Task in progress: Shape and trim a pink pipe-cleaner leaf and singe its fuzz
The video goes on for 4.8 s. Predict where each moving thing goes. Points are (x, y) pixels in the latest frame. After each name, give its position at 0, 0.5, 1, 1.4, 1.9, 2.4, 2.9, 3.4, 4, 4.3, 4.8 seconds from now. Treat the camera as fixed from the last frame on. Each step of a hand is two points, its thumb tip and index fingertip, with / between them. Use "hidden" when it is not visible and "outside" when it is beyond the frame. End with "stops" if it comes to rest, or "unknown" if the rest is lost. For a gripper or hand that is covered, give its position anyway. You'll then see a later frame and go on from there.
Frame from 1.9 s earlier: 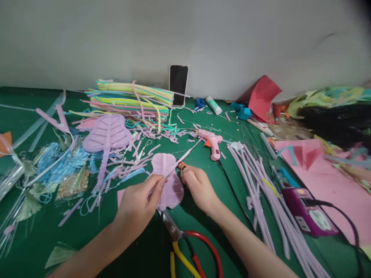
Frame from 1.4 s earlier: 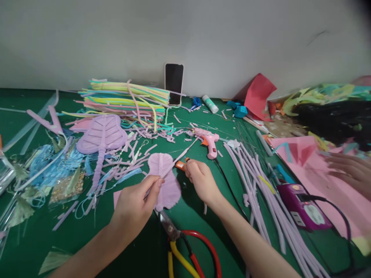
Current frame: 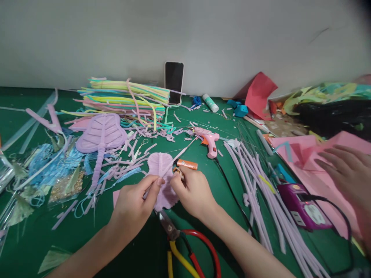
yellow printed lighter with metal top: (179, 173) (185, 165) (190, 162) (192, 160) (192, 159) (193, 159) (191, 160) (191, 159) (192, 159) (192, 159) (200, 161)
left hand: (160, 181)/(159, 195) (161, 182)/(160, 196) (161, 183)/(162, 195) (161, 183)/(163, 195) (162, 184)/(164, 196) (158, 174)/(162, 186) (158, 175)/(163, 188) (158, 174)/(163, 187) (159, 175)/(164, 188) (160, 175)/(164, 187) (157, 171)/(162, 186)
right hand: (173, 175)/(181, 184) (182, 167)/(186, 178) (186, 163)/(192, 175) (188, 161)/(193, 172) (188, 159)/(193, 171) (188, 159)/(193, 169) (188, 161)/(189, 169) (185, 160)/(193, 168) (189, 159)/(190, 171) (187, 158)/(193, 169) (184, 161)/(191, 169)

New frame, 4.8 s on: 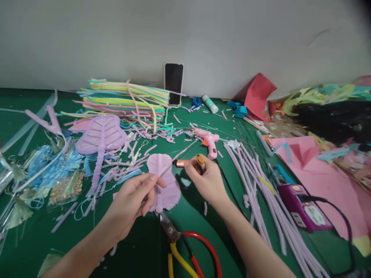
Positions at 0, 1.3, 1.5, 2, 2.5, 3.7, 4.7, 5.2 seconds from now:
pale pink pipe cleaner: (168, 168) (182, 166) (184, 165) (173, 161) (140, 161) (153, 165) (155, 173) (154, 175)
yellow printed lighter with metal top: (201, 162) (214, 165) (217, 163) (218, 157) (192, 171) (174, 179) (193, 173) (188, 177)
left hand: (157, 173)/(162, 187) (163, 178)/(167, 197) (162, 177)/(167, 197) (145, 176)/(143, 191) (106, 159)/(103, 164) (145, 163)/(149, 160) (146, 172)/(145, 169) (146, 173)/(104, 139)
right hand: (184, 162)/(191, 170) (187, 161)/(187, 165) (191, 158)/(190, 164) (201, 149)/(197, 151) (179, 169)/(182, 175) (170, 179)/(162, 173) (170, 176)/(170, 184) (161, 180)/(163, 186)

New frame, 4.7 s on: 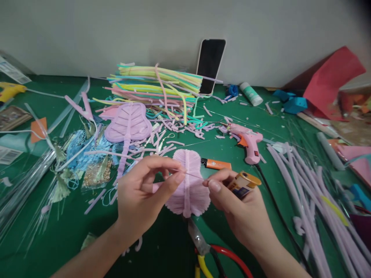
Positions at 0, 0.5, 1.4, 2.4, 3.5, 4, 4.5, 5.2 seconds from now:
pale pink pipe cleaner: (190, 175) (190, 178) (195, 147) (241, 159) (217, 154) stops
yellow printed lighter with metal top: (242, 184) (234, 187) (239, 194) (260, 196) (225, 172) (222, 177) (224, 179) (226, 182)
left hand: (180, 173)/(179, 169) (181, 175)/(135, 129) (191, 182)/(194, 182) (207, 195)/(211, 199) (199, 185)/(199, 191) (195, 186)/(196, 189) (192, 183)/(196, 189) (192, 185)/(196, 190)
right hand: (208, 181)/(205, 190) (196, 185)/(196, 190) (201, 186)/(196, 186) (209, 185)/(207, 188) (220, 176)/(230, 190) (215, 179)/(224, 190) (220, 172)/(223, 187) (220, 181)/(224, 195)

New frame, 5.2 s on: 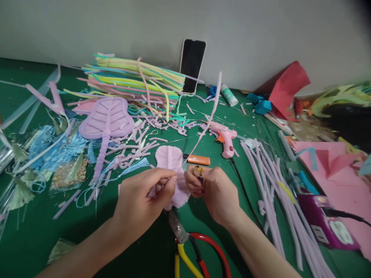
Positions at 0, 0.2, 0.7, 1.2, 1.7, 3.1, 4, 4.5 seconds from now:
pale pink pipe cleaner: (194, 149) (196, 148) (181, 140) (180, 138) (182, 138) (197, 149) (204, 151) (206, 156)
orange lighter with black top: (197, 160) (197, 160) (197, 160) (201, 154) (206, 170) (205, 158) (214, 153) (220, 149)
yellow printed lighter with metal top: (201, 174) (199, 173) (208, 147) (211, 145) stops
left hand: (171, 179)/(176, 183) (170, 179)/(175, 182) (164, 170)/(166, 173) (162, 171)/(165, 173) (164, 171)/(167, 175) (174, 181)/(177, 188) (177, 188)/(179, 195) (179, 191)/(181, 198)
right hand: (196, 173)/(200, 186) (196, 172)/(199, 185) (208, 153)/(209, 143) (199, 157)/(197, 153) (203, 154)/(206, 182) (208, 156)/(207, 173) (218, 150)/(217, 168) (224, 147)/(222, 164)

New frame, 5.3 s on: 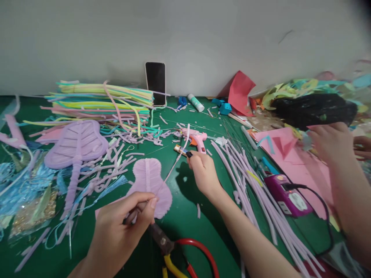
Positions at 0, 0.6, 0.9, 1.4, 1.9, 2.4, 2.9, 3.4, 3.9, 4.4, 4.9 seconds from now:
pale pink pipe cleaner: (176, 162) (176, 164) (177, 163) (178, 164) (182, 168) (177, 163) (174, 163) (161, 164) (122, 193) (142, 193) (153, 199)
orange lighter with black top: (190, 156) (190, 154) (191, 153) (192, 151) (195, 151) (194, 153) (215, 148) (207, 162) (177, 183) (195, 173) (177, 186)
left hand: (154, 201)/(157, 208) (155, 201)/(157, 210) (155, 201)/(158, 209) (157, 203)/(158, 210) (160, 206)/(162, 213) (155, 200)/(157, 211) (143, 192)/(143, 206) (106, 190)/(109, 163) (136, 186)/(139, 186) (140, 190)/(143, 197) (161, 203)/(159, 218)
right hand: (192, 158)/(196, 167) (191, 157)/(196, 166) (191, 156)/(197, 165) (193, 153)/(199, 162) (196, 151)/(201, 161) (195, 143)/(190, 157) (203, 138)/(198, 146) (197, 147)/(188, 152) (166, 171)/(156, 176) (190, 151)/(181, 161) (150, 197)/(148, 192)

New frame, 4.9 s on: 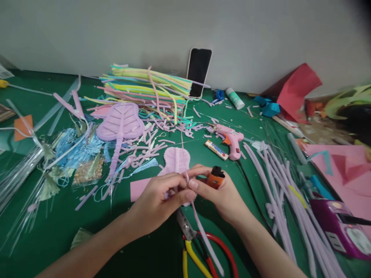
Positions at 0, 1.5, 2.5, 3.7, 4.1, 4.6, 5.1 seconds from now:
pale pink pipe cleaner: (188, 185) (193, 177) (188, 163) (188, 163) (189, 163) (186, 163) (186, 162)
orange lighter with black top: (216, 179) (221, 174) (206, 174) (201, 166) (199, 168) (197, 168) (204, 168)
left hand: (195, 190)/(189, 204) (191, 185)/(187, 197) (183, 174)/(184, 184) (180, 173)/(180, 179) (184, 174)/(181, 183) stops
right hand: (187, 182)/(183, 177) (195, 172)/(191, 174) (206, 155)/(198, 179) (202, 155)/(203, 177) (200, 156)/(200, 177) (200, 158)/(199, 175) (207, 158)/(205, 174)

